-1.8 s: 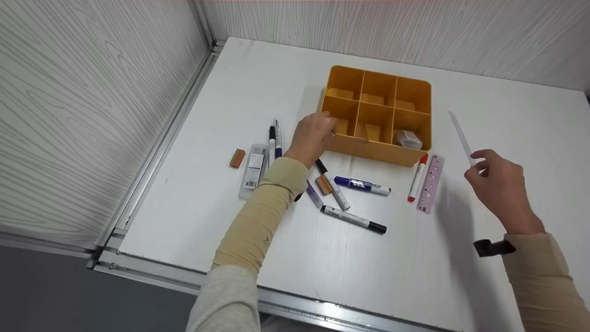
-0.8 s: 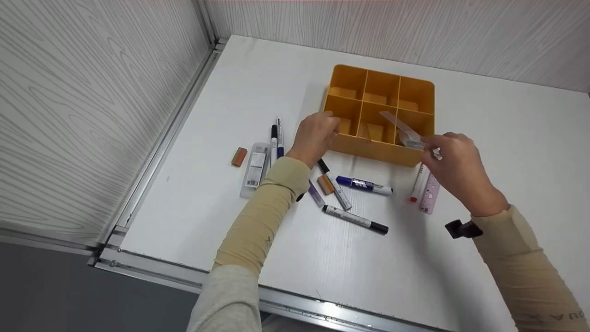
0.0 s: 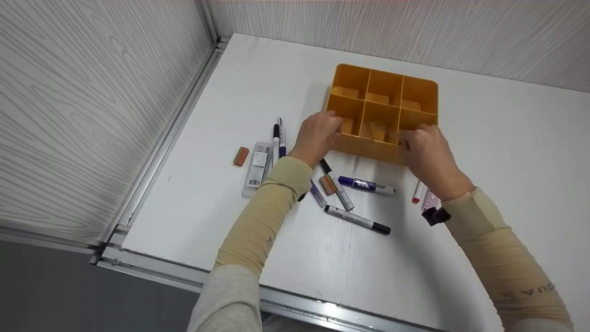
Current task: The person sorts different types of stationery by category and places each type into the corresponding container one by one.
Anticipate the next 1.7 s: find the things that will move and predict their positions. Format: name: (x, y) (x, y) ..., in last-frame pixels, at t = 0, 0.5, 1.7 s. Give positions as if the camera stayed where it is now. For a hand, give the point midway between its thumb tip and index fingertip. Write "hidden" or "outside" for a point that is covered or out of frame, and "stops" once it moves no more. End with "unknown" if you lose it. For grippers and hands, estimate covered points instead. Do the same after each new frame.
right hand: (404, 143) (386, 141) (372, 140)

